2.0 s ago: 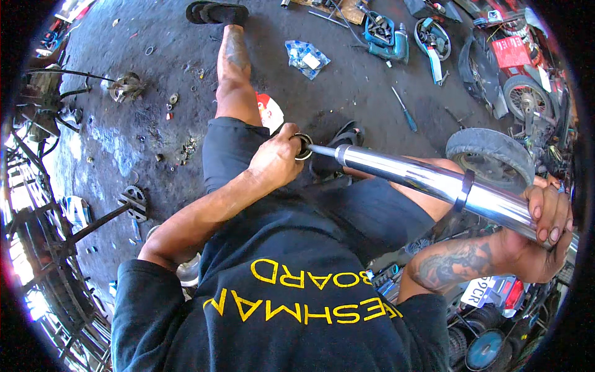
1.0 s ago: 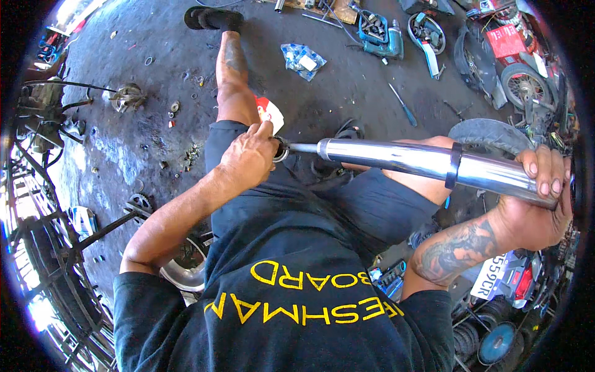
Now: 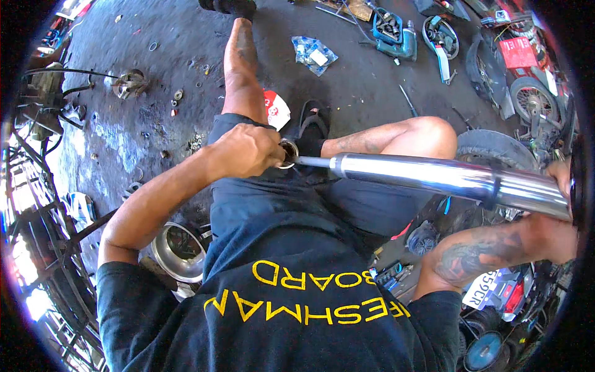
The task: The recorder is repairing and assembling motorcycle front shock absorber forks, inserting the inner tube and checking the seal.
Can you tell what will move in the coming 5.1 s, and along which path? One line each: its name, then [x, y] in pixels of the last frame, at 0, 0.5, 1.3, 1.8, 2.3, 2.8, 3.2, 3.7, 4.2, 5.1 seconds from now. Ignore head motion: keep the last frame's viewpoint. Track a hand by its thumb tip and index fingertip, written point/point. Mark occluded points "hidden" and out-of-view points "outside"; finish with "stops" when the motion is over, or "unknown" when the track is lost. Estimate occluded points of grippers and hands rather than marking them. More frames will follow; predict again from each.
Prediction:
chrome inner fork tube with black seal: hidden hidden [461, 176] [441, 167] [428, 229] [430, 231] [397, 206] [386, 192] [392, 149] [407, 113]
silver outer fork leg: [287, 154] [311, 159] [311, 159] [311, 159] [311, 159] [311, 159] [311, 159] [311, 159] [311, 159] [301, 142]
thin metal fork ring: [289, 152] [293, 133] [308, 119] [371, 134] [426, 230] [417, 227] [371, 190] [359, 181] [320, 146] [306, 138]
left hand: [273, 165]/[274, 159] [283, 130]/[286, 132] [293, 129]/[316, 113] [355, 152]/[378, 125] [423, 220]/[433, 229] [411, 216]/[424, 223] [358, 184]/[383, 188] [344, 174]/[376, 176] [323, 183]/[334, 182] [307, 156]/[313, 121]

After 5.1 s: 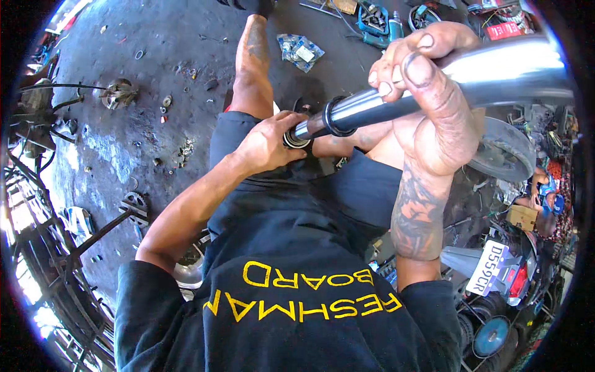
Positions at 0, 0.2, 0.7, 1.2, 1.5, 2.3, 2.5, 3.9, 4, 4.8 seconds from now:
chrome inner fork tube with black seal: [395, 102] [401, 100] [397, 102] [406, 105] [407, 100] [393, 78] [401, 96] [408, 94] [404, 90] [390, 63]
silver outer fork leg: [292, 139] [293, 137] [293, 138] [295, 137] [303, 125] [303, 127] [303, 127] [308, 136] [309, 132] [310, 117]
left hand: [299, 154]/[303, 117] [299, 154]/[303, 120] [302, 153]/[307, 119] [302, 147]/[310, 122] [308, 139]/[320, 113] [339, 118]/[358, 99] [343, 114]/[352, 103] [317, 146]/[313, 122] [319, 142]/[314, 119] [317, 134]/[314, 107]
right hand: [430, 78]/[428, 40] [450, 84]/[438, 42] [468, 55]/[453, 46] [496, 68]/[477, 50] [492, 68]/[465, 46] [386, 62]/[379, 35] [325, 110]/[341, 79] [358, 90]/[374, 82] [357, 88]/[373, 80] [333, 68]/[345, 73]

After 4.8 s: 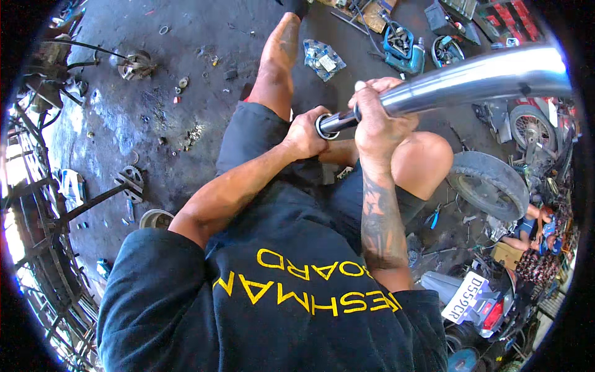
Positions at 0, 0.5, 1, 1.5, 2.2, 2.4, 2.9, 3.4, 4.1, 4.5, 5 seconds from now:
chrome inner fork tube with black seal: [414, 95] [413, 95] [377, 75] [456, 149] [453, 151] [451, 134] [375, 101] [368, 124] [340, 136] [327, 134] [304, 136]
silver outer fork leg: [324, 126] [322, 125] [321, 122] [340, 143] [328, 138] [299, 133] [296, 123] [302, 132] stops
left hand: [327, 144]/[329, 118] [329, 144]/[328, 117] [349, 125]/[356, 96] [347, 157]/[355, 145] [333, 162]/[343, 131] [312, 149]/[302, 116] [316, 132]/[301, 107] [327, 142]/[316, 119] [315, 143]/[308, 124] [319, 143]/[311, 124] [317, 143]/[308, 120]
right hand: [360, 88]/[370, 95] [360, 93]/[374, 94] [329, 95]/[336, 87] [526, 191]/[531, 173] [549, 128]/[547, 114] [544, 101]/[544, 74] [534, 96]/[532, 61] unknown

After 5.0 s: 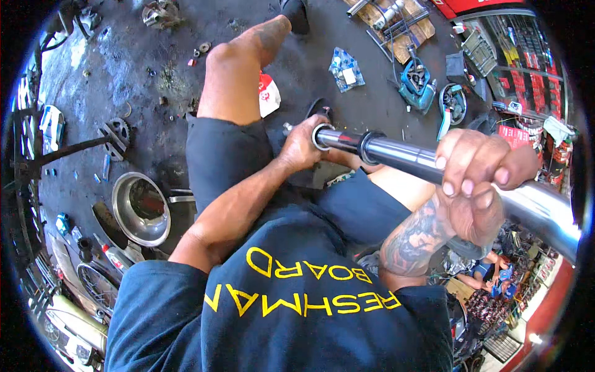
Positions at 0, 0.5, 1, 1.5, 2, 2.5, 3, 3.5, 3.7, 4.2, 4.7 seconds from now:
chrome inner fork tube with black seal: [414, 160] [428, 152] [422, 152] [419, 146] [418, 150] [433, 156] [432, 149] [437, 153] [445, 159] [430, 140] [444, 158]
right hand: [472, 213]/[507, 182] [493, 153]/[510, 145] [493, 157]/[512, 150] [456, 135]/[480, 135] [445, 138]/[471, 138] [539, 190]/[545, 183] [548, 184]/[555, 171] [500, 152]/[521, 147] [518, 168]/[535, 161] [486, 124]/[506, 120] [558, 206]/[561, 197]

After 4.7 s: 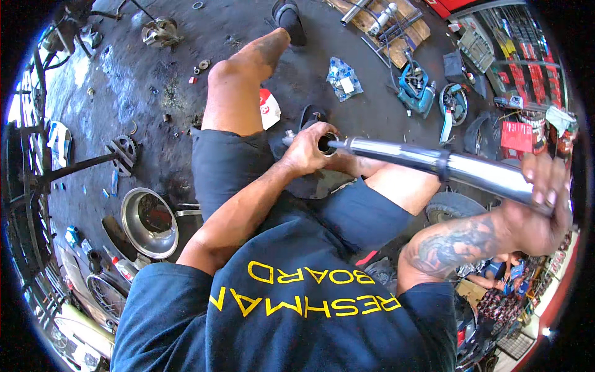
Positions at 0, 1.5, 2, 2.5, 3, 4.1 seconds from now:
chrome inner fork tube with black seal: [437, 163] [398, 162] [378, 122] [351, 142] [340, 129] [336, 134]
silver outer fork leg: [327, 144] [307, 182] [308, 189] stops
left hand: [335, 156]/[333, 134] [318, 185]/[316, 170] [382, 72]/[362, 40] [369, 84]/[344, 56] [321, 87]/[319, 88] [332, 86]/[319, 85]
right hand: [558, 202]/[561, 192] [477, 210]/[469, 216] [420, 205]/[401, 194] [421, 161]/[418, 140] [347, 86]/[333, 74] [330, 80]/[326, 78]

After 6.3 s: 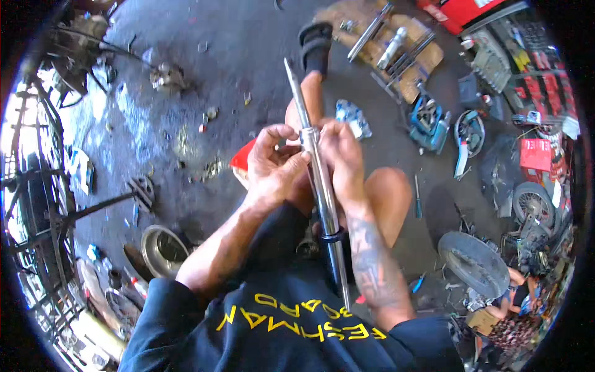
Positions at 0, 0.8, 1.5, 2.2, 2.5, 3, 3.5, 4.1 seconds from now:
chrome inner fork tube with black seal: [324, 195] [338, 210] [337, 204] [326, 193] [327, 190] [332, 194] [332, 190] [336, 204]
left hand: [311, 160]/[296, 139] [328, 171]/[319, 149] [336, 163]/[315, 143] [315, 158]/[310, 158] [320, 156]/[312, 154] [323, 161]/[314, 162] [325, 195]/[328, 182] [344, 176]/[337, 177]
right hand: [320, 143]/[321, 139] [327, 166]/[343, 151] [356, 137]/[341, 147] [327, 167]/[328, 160] [328, 161]/[330, 151] [335, 163]/[333, 145] [341, 201]/[336, 164] [326, 269]/[349, 245]

